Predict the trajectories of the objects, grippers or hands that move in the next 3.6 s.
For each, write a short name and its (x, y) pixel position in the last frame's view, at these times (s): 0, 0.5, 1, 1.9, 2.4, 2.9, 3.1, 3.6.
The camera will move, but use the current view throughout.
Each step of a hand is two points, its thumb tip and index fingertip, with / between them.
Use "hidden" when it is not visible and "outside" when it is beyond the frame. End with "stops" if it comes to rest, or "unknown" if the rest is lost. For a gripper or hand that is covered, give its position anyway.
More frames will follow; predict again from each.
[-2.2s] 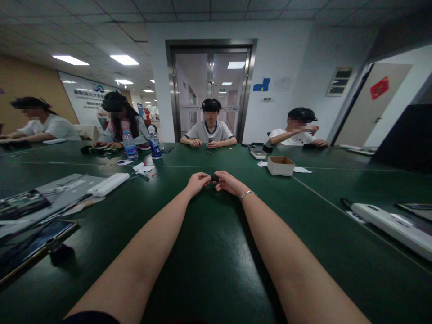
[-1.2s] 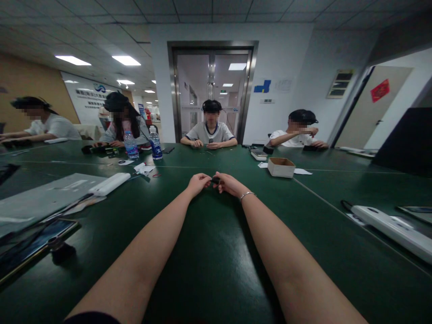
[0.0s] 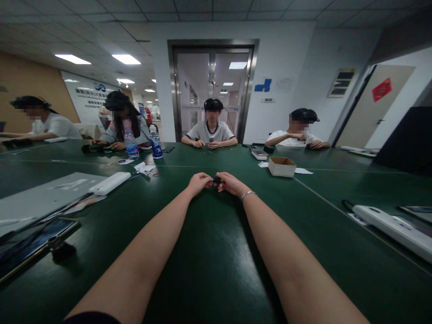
left hand: (212, 178)/(211, 179) (212, 178)/(212, 179) (216, 179)/(214, 185) (213, 179)/(213, 175) (212, 177)/(212, 177) (213, 179)/(211, 178) (213, 178)/(210, 180) (210, 177)/(208, 187)
right hand: (216, 176)/(217, 175) (215, 178)/(215, 175) (217, 181)/(217, 175) (213, 182)/(214, 176) (213, 183)/(212, 177) (214, 185)/(211, 181) (213, 185)/(211, 181) (212, 188)/(210, 183)

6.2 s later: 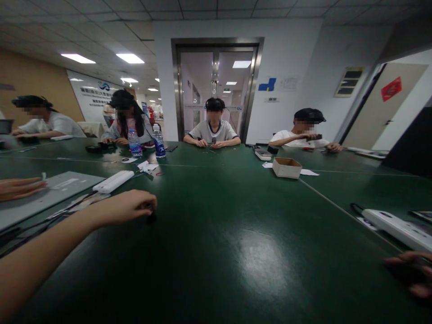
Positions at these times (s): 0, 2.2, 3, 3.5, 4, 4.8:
small black device: (151, 216) (201, 179) (208, 179) (211, 180) stops
left hand: (150, 212)/(154, 212) (206, 179)/(204, 178) (207, 173)/(208, 173) (210, 181)/(208, 180) (210, 178)/(209, 181) (210, 178)/(208, 184)

